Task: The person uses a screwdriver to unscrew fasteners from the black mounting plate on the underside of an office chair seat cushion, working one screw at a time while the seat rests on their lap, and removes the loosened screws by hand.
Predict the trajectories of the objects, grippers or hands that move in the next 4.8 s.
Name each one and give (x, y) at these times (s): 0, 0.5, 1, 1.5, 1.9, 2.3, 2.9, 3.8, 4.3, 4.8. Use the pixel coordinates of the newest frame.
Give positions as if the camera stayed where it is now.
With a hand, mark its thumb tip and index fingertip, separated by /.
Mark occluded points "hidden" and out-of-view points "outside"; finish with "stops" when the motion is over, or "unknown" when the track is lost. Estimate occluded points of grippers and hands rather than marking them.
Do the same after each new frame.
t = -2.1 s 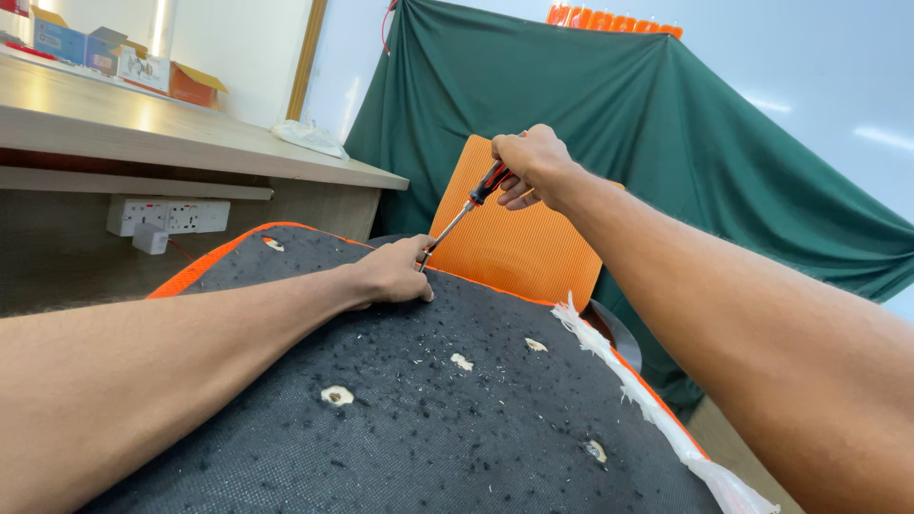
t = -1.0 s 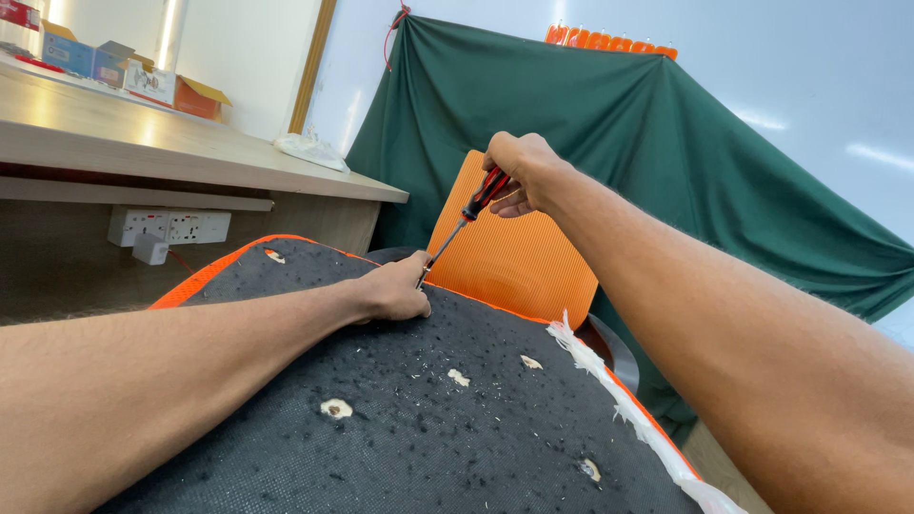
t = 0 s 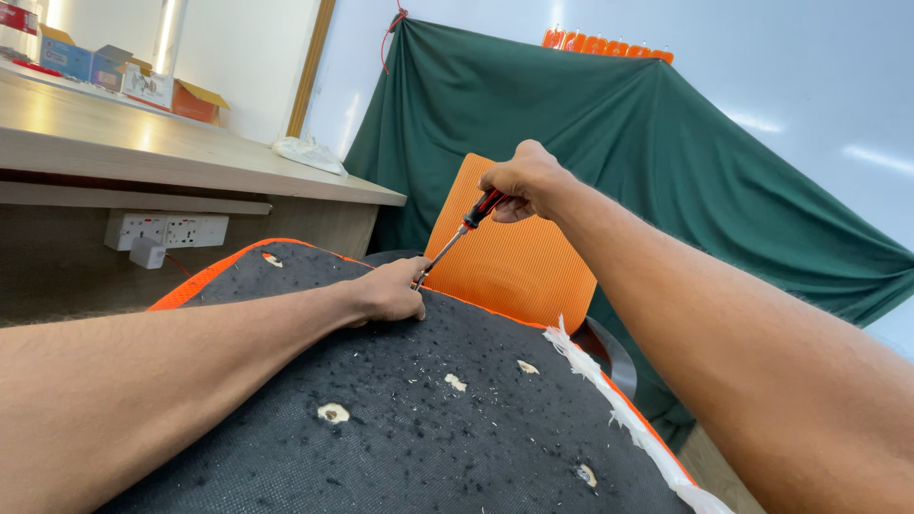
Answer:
red and black screwdriver: (468, 224) (471, 228) (471, 229) (474, 232) (473, 230) (470, 234) (492, 242) (435, 362) stops
left hand: (422, 312)/(430, 266) (427, 320)/(425, 271) (424, 323)/(424, 265) (424, 323)/(425, 269) (426, 322)/(424, 271) (403, 303)/(403, 268) (385, 321)/(406, 288) (435, 360)/(419, 315) (432, 364)/(427, 318) (433, 365)/(429, 320)
right hand: (481, 179)/(495, 190) (488, 181)/(495, 193) (481, 176)/(501, 204) (496, 189)/(503, 205) (492, 184)/(495, 198) (491, 183)/(498, 202) (527, 195)/(531, 217) (439, 272)/(477, 255) (406, 283)/(418, 282) (408, 284)/(425, 290)

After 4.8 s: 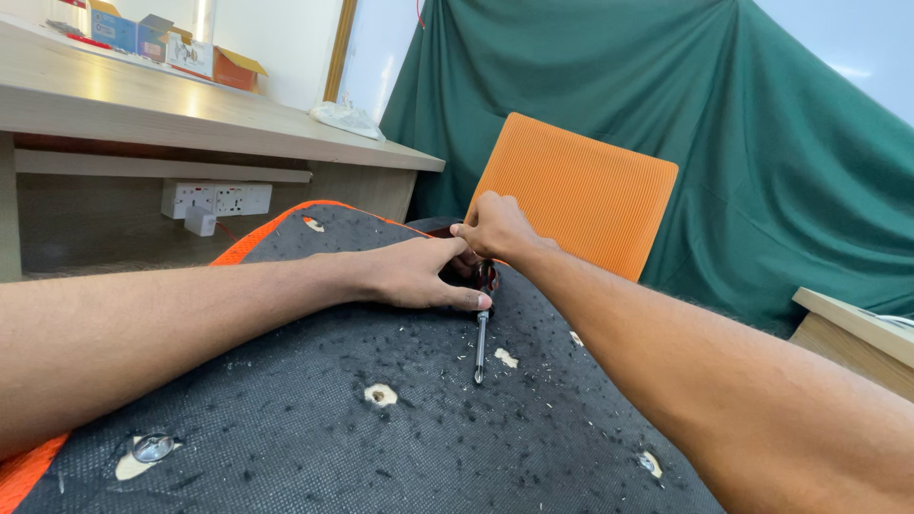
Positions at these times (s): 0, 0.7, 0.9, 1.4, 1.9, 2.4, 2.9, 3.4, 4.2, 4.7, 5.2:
red and black screwdriver: (483, 311) (484, 316) (484, 315) (484, 312) (483, 310) (483, 311) (530, 316) (694, 333) (778, 322) (774, 342) (715, 424)
orange seat cushion with black underside: (463, 381) (463, 381) (463, 381) (463, 381) (463, 381) (463, 381) (463, 381) (463, 378) (507, 349) (518, 352) (511, 376)
small silver screw: hidden hidden hidden (500, 259) (491, 250) (468, 251) (420, 226) (392, 240) (395, 182) (423, 192) (489, 275)
left hand: (486, 306)/(478, 266) (485, 309)/(474, 268) (485, 308)/(476, 264) (484, 307)/(467, 269) (482, 278)/(480, 225) (455, 255)/(460, 238) (419, 231)/(421, 245) (384, 248)/(378, 245) (396, 188)/(399, 200) (419, 200)/(426, 209) (479, 279)/(477, 276)
right hand: (454, 233)/(470, 239) (463, 245)/(466, 242) (463, 240)/(471, 243) (511, 249)/(510, 254) (492, 253)/(494, 252) (474, 238)/(472, 246) (507, 276)/(523, 293) (681, 369)/(692, 375) (740, 329)/(754, 350) (737, 352)/(764, 374) (686, 432)/(707, 462)

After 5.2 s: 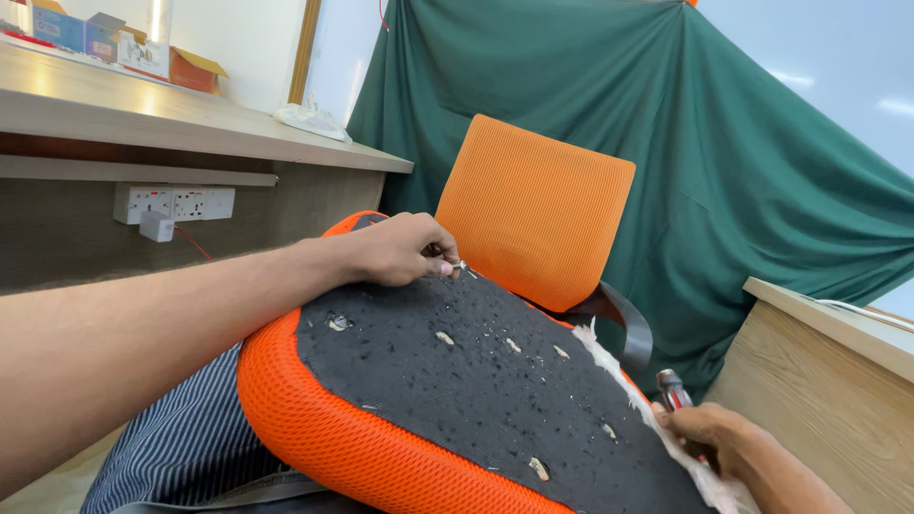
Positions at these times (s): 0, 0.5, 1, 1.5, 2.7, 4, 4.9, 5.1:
red and black screwdriver: (680, 403) (736, 361) (751, 318) (766, 275) (820, 318) (699, 340) (696, 343) (685, 330)
orange seat cushion with black underside: (486, 367) (498, 354) (503, 332) (513, 307) (563, 375) (539, 364) (547, 350) (549, 344)
small silver screw: (458, 267) (430, 262) (382, 227) (385, 210) (455, 302) (573, 397) (554, 363) (533, 331)
left hand: (450, 272)/(449, 269) (421, 267)/(421, 265) (376, 235)/(383, 242) (379, 220)/(388, 225) (450, 309)/(453, 315) (578, 415)/(576, 419) (557, 377)/(559, 353) (535, 340)/(539, 319)
right hand: (654, 412)/(674, 439) (707, 375)/(720, 392) (714, 326)/(730, 341) (730, 289)/(745, 294) (812, 330)/(822, 334) (676, 327)/(661, 354) (667, 328)/(651, 350) (661, 316)/(649, 332)

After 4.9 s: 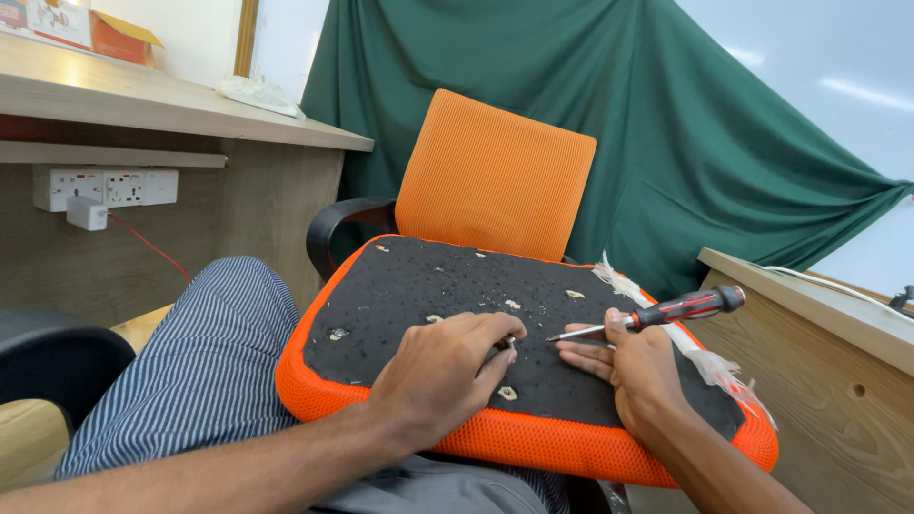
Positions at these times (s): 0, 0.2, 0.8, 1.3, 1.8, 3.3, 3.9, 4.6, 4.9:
red and black screwdriver: (638, 318) (629, 306) (601, 299) (578, 296) (581, 298) (554, 272) (533, 270) (516, 232) (509, 229)
orange seat cushion with black underside: (503, 331) (506, 328) (493, 321) (480, 321) stops
small silver screw: (510, 343) (489, 314) (469, 312) (468, 322) (460, 328) (456, 326) (456, 318) stops
left hand: (513, 356)/(515, 333) (491, 322)/(495, 301) (467, 319)/(475, 299) (470, 329)/(478, 313) (458, 332)/(473, 312) (461, 335)/(457, 324) stops
right hand: (613, 306)/(599, 327) (608, 295)/(597, 310) (582, 292)/(572, 305) (556, 290)/(551, 297) (559, 290)/(553, 296) (534, 269)/(523, 284) (509, 264)/(501, 278) (490, 241)/(499, 253) (479, 239)/(494, 252)

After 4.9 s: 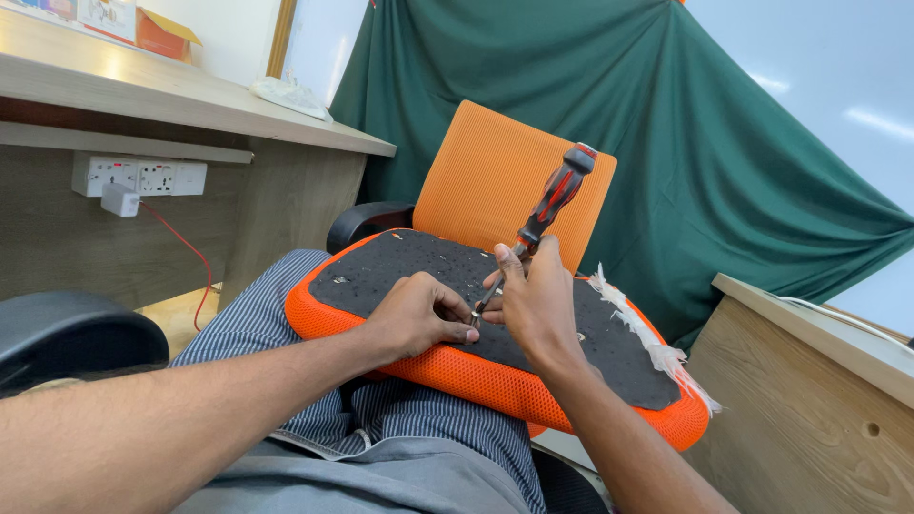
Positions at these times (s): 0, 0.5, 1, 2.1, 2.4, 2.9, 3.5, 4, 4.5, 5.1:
red and black screwdriver: (528, 237) (526, 233) (516, 227) (516, 230) (522, 232) (517, 231) (519, 230) (515, 230) (519, 235) (493, 224)
left hand: (473, 336)/(473, 327) (472, 337)/(473, 323) (470, 336)/(472, 325) (478, 334)/(472, 333) (478, 333)/(475, 330) (477, 332)/(474, 328) (478, 336)/(476, 329) (483, 333)/(481, 328) (481, 318)/(481, 319) (484, 317)/(484, 321)
right hand: (499, 244)/(513, 259) (497, 266)/(500, 263) (485, 264)/(497, 269) (486, 267)/(490, 274) (492, 275)/(490, 275) (480, 275)/(495, 286) (488, 276)/(488, 281) (479, 274)/(497, 287) (483, 268)/(483, 283) (478, 270)/(479, 274)

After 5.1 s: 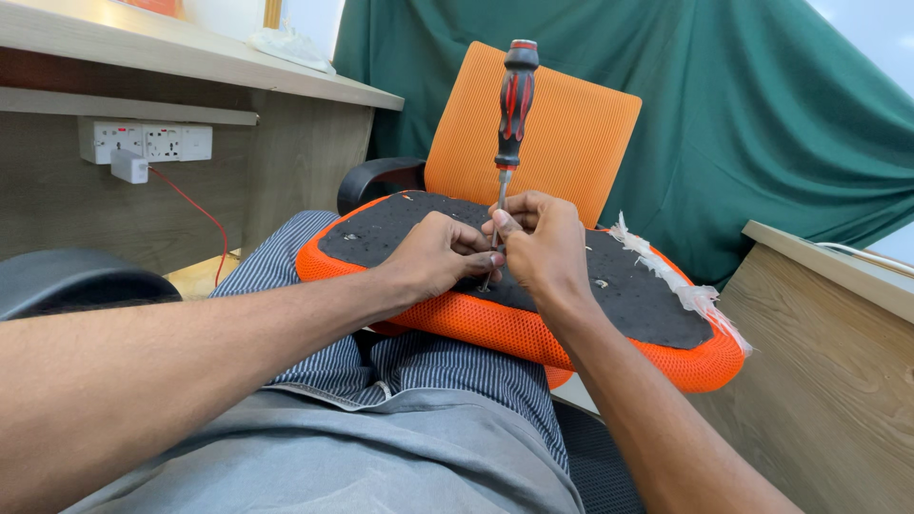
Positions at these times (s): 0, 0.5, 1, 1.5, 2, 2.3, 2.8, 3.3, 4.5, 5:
red and black screwdriver: (507, 160) (535, 166) (542, 170) (529, 165) (526, 165) (536, 168) (548, 174) (551, 176) (527, 168) (548, 176)
left hand: (500, 260)/(501, 265) (498, 260)/(498, 267) (501, 262)/(500, 270) (498, 264)/(500, 271) (500, 263)/(503, 271) (500, 265)/(503, 276) (502, 265)/(504, 274) (500, 265)/(500, 278) stops
right hand: (493, 210)/(494, 215) (504, 214)/(511, 217) (501, 215)/(515, 225) (499, 216)/(505, 224) (494, 215)/(511, 225) (506, 209)/(502, 206) (510, 211)/(505, 209) (513, 211)/(509, 214) (495, 228)/(508, 229) (509, 224)/(506, 217)

